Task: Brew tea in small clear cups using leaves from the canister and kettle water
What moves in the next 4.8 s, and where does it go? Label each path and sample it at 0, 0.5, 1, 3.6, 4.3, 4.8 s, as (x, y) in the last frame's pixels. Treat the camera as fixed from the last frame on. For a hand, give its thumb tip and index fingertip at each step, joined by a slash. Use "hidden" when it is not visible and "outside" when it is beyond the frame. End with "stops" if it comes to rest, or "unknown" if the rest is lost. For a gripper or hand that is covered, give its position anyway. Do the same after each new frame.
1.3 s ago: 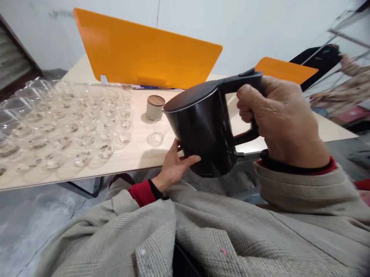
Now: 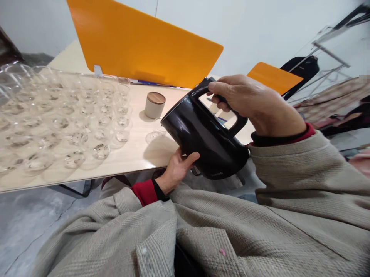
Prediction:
black electric kettle: (205, 132) (205, 130) (205, 131) hidden (187, 82) (187, 82)
left hand: (202, 150)/(195, 144) (203, 149)/(197, 144) (203, 148)/(198, 144) (149, 143)/(145, 136) (164, 143)/(152, 124) (161, 147)/(152, 128)

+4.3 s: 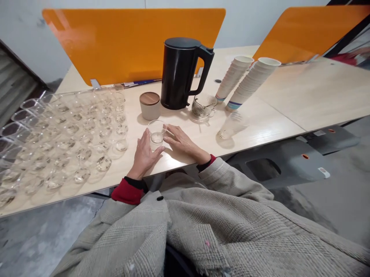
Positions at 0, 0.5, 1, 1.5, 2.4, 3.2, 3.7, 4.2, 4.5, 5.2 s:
left hand: (164, 146)/(149, 127) (162, 151)/(150, 132) (153, 149)/(149, 136) (156, 148)/(149, 138) (162, 149)/(147, 137) stops
right hand: (163, 136)/(160, 124) (167, 138)/(164, 127) (166, 144)/(169, 130) stops

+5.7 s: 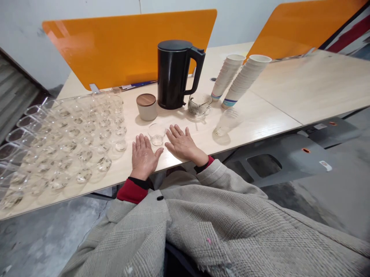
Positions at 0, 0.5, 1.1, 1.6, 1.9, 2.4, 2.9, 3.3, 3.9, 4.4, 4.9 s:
small gold spoon: (203, 104) (203, 104) (203, 104) (203, 104) (200, 104) (188, 103) (161, 133) (161, 131) (161, 132) (166, 120) hidden

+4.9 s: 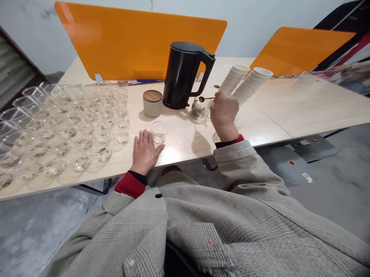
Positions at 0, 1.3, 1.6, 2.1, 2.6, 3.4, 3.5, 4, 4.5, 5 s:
left hand: (162, 144)/(149, 132) (154, 143)/(148, 132) (154, 143)/(148, 133) unknown

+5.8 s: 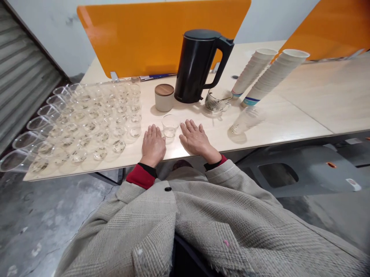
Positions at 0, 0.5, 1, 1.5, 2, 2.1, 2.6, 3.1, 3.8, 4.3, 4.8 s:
small clear plastic cup: (169, 127) (169, 127) (169, 127) (169, 127) (169, 127) (169, 127) (169, 127) (169, 127) (163, 130) (136, 143) (134, 143)
left hand: (162, 137)/(158, 127) (162, 137)/(158, 127) (162, 137)/(157, 127) (162, 137)/(157, 127) (162, 137)/(157, 127) (162, 137)/(157, 127) (162, 137)/(157, 127) (164, 139)/(160, 130) (170, 166)/(174, 156) (169, 172)/(173, 168) (170, 172)/(172, 169)

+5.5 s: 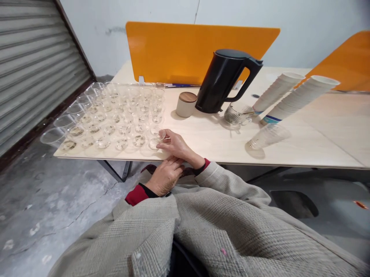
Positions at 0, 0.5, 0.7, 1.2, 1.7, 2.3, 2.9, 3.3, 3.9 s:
left hand: (183, 172)/(186, 172) (183, 172)/(185, 170) (182, 170)/(186, 169) (187, 154)/(189, 151) (189, 141)/(186, 133) stops
right hand: (156, 146)/(160, 137) (155, 147)/(158, 137) (160, 145)/(161, 132) (244, 132)/(244, 127) (218, 125)/(216, 122) (242, 107)/(240, 105) (243, 71)/(250, 68) (250, 64)/(256, 66) unknown

